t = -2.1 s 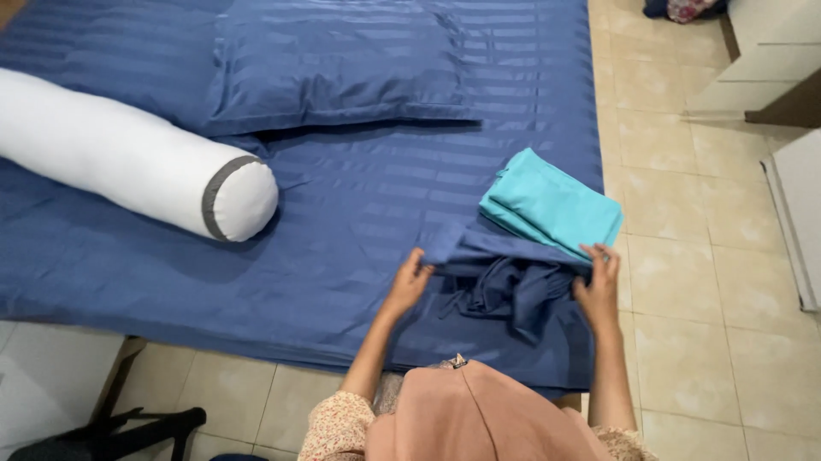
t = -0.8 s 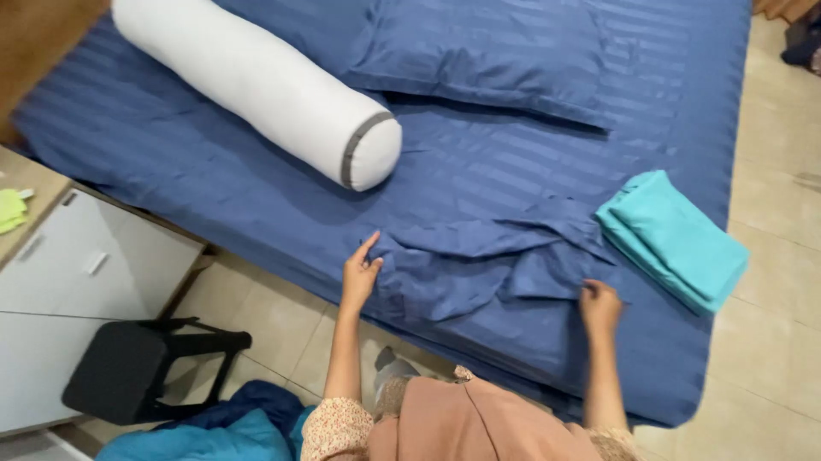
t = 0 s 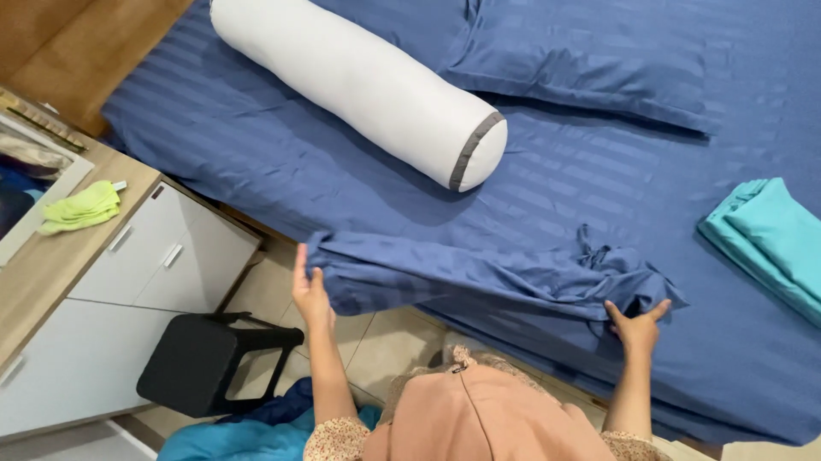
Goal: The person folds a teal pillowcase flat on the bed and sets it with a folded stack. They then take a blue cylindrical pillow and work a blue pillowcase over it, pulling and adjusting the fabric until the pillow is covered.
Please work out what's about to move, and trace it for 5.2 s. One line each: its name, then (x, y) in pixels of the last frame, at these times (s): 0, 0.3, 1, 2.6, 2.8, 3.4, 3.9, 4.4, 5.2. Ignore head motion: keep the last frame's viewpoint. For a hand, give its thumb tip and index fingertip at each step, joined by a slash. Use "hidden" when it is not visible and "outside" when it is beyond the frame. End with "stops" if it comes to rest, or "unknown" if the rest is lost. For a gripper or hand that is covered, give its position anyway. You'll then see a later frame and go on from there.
blue bolster pillowcase: (485, 275) (477, 289) (209, 59) (261, 77) (283, 102) (290, 89) (253, 3) (308, 138) (280, 133)
white cylindrical bolster pillow: (359, 79) (359, 79) (359, 79) hidden (572, 175) (518, 129) (518, 129) (518, 129) (520, 144)
left hand: (325, 265)/(311, 243) (317, 270)/(299, 247) (289, 225)/(283, 206) (313, 135)/(321, 131) (381, 161)/(383, 151) (285, 149)/(289, 144) (292, 125)/(294, 115) (372, 224)/(379, 204) (388, 190)/(392, 182)
right hand: (609, 302)/(666, 301) (602, 286)/(623, 289) (180, 110)/(153, 42) unknown

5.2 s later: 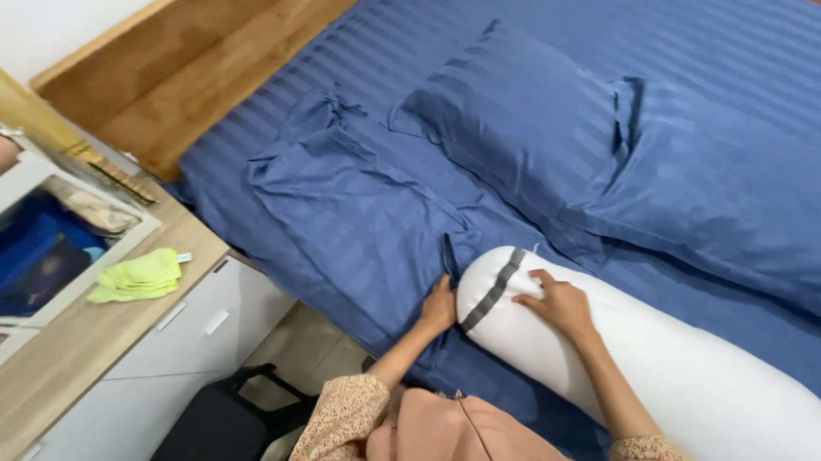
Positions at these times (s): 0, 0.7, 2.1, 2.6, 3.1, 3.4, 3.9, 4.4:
blue bolster pillowcase: (353, 215) (357, 214) (351, 207) (349, 195) (361, 199) (375, 204) (377, 205) (378, 214)
white cylindrical bolster pillow: (667, 371) (663, 381) (657, 407) (655, 402) (638, 375) (650, 393) (649, 399) (632, 385)
left hand: (457, 301)/(461, 291) (450, 277)/(466, 253) (471, 225)/(473, 224) (514, 245)/(512, 237) (495, 240)/(491, 229) (491, 267)/(494, 259) (514, 264)/(519, 262) (438, 299)/(432, 291)
right hand: (517, 300)/(535, 273) (561, 281)/(564, 270) (457, 300)/(461, 293) (449, 272)/(450, 261) (493, 277)/(492, 270) (514, 276)/(516, 251) (507, 284)/(517, 254) (519, 276)/(522, 262)

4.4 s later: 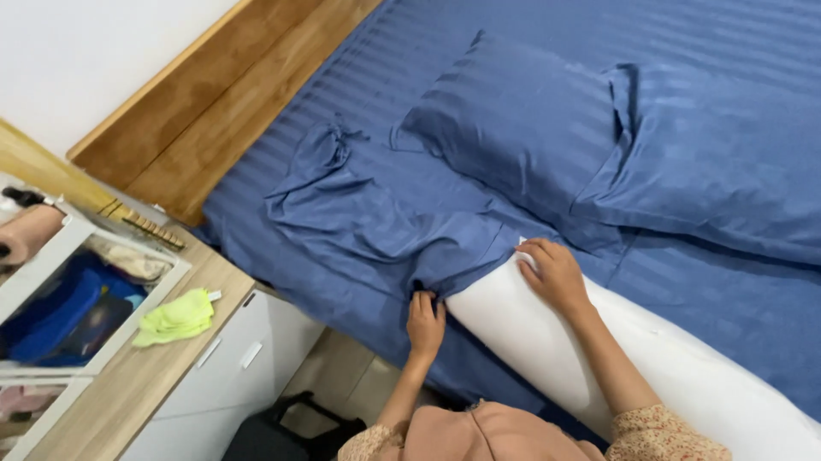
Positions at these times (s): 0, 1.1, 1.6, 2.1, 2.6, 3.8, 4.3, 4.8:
blue bolster pillowcase: (372, 224) (364, 219) (369, 226) (367, 232) (382, 200) (369, 224) (358, 230) (358, 247)
white cylindrical bolster pillow: (635, 359) (633, 355) (631, 372) (640, 385) (656, 363) (583, 361) (540, 376) (514, 378)
left hand: (442, 300)/(435, 292) (460, 300)/(455, 287) (475, 300)/(458, 288) (496, 320)/(490, 315) (471, 294)/(457, 290) (417, 322)/(413, 297) (426, 294)/(422, 282) (442, 299)/(438, 297)
right hand: (516, 267)/(518, 252) (513, 288)/(510, 276) (529, 289)/(555, 289) (528, 289)/(555, 297) (510, 317)/(518, 315) (477, 328)/(455, 290) (446, 374)/(422, 340) (458, 309)/(457, 301)

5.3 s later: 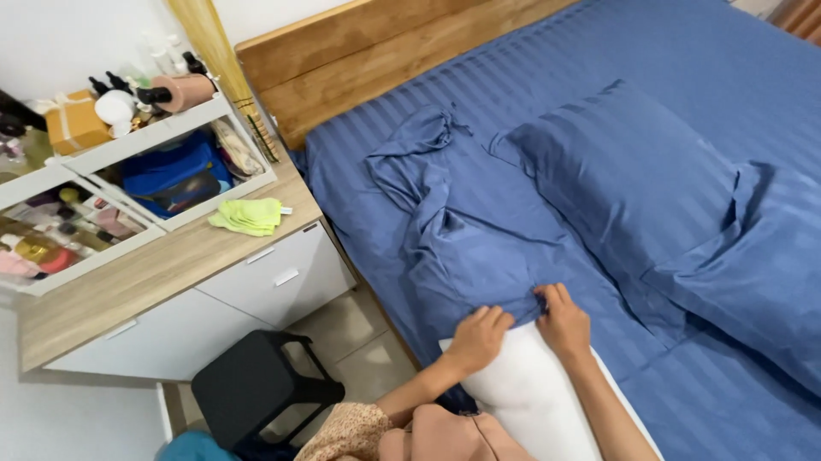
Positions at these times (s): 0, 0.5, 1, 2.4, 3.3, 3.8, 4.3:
blue bolster pillowcase: (452, 233) (455, 229) (463, 231) (463, 244) (477, 210) (478, 203) (471, 204)
white cylindrical bolster pillow: (545, 403) (537, 397) (560, 402) (565, 426) (566, 395) (549, 388) (546, 391)
left hand: (502, 328)/(504, 323) (443, 338)/(430, 314) (476, 354)/(465, 323) (481, 382)/(480, 377) (480, 308)/(475, 292) (465, 260)/(474, 248) (536, 271)/(539, 266)
right hand: (545, 307)/(540, 290) (560, 303)/(561, 285) (582, 308)/(585, 297) (565, 312)/(567, 300) (521, 306)/(517, 283) (508, 315)/(508, 280) (503, 318)/(506, 291)

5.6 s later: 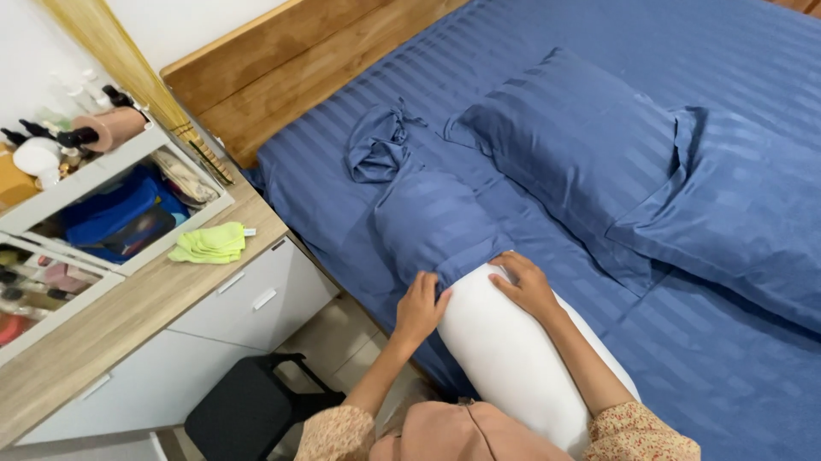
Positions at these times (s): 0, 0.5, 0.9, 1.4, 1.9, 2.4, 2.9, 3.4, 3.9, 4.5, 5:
blue bolster pillowcase: (423, 207) (424, 218) (416, 219) (436, 219) (437, 225) (433, 218) (415, 195) (416, 199) (408, 213) (408, 204) (395, 223)
white cylindrical bolster pillow: (526, 356) (523, 371) (510, 362) (509, 355) (520, 359) (536, 340) (568, 318) (555, 333) (538, 336) (501, 320) (498, 335)
left hand: (449, 292)/(436, 280) (471, 305)/(468, 303) (440, 317)/(429, 311) (427, 312)/(411, 296) (429, 341)/(426, 340) (445, 327)/(442, 318) (465, 277)/(453, 260) (429, 276)/(429, 258) (462, 276)/(465, 267) (467, 273)/(470, 262) (416, 332)/(394, 311)
right hand: (491, 277)/(492, 263) (502, 272)/(497, 251) (508, 265)/(503, 254) (526, 279)/(523, 276) (544, 282)/(548, 281) (550, 266)/(552, 276) (491, 297)/(502, 288) (500, 293)/(500, 274) (482, 263)/(484, 239) (490, 253)/(491, 233) (473, 272)/(466, 267)

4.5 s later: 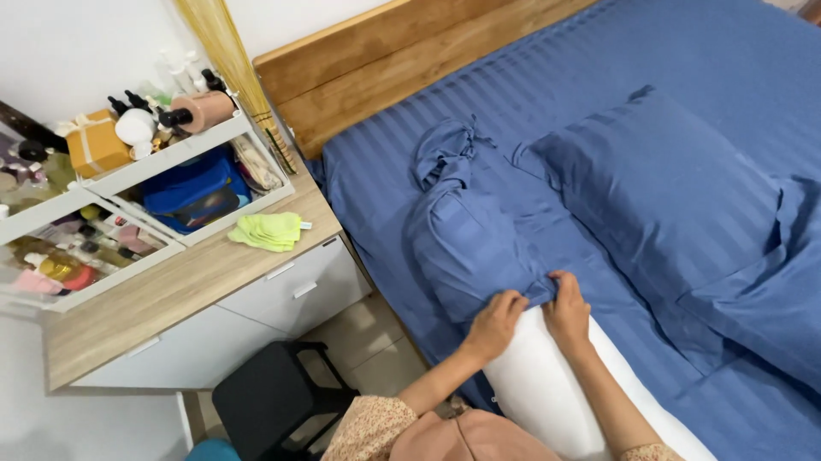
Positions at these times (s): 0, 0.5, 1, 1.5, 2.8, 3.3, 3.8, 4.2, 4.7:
blue bolster pillowcase: (468, 230) (450, 245) (518, 222) (483, 242) (491, 204) (485, 206) (483, 217) (492, 228) (486, 228)
white cylindrical bolster pillow: (545, 371) (537, 385) (568, 375) (546, 379) (550, 336) (541, 333) (549, 352) (550, 348) (538, 355)
left hand: (517, 314)/(522, 303) (447, 358)/(429, 331) (481, 328)/(482, 297) (467, 346)/(462, 315) (484, 320)/(476, 311) (478, 312)/(479, 305) (500, 318)/(490, 310) (485, 327)/(479, 320) (494, 322)/(488, 307)
right hand: (545, 298)/(551, 277) (525, 315)/(518, 308) (591, 310)/(579, 300) (554, 316)/(548, 306) (511, 268)/(512, 255) (527, 285)/(530, 274) (524, 296)/(528, 289) (571, 279)/(575, 267) (571, 298)/(569, 283)

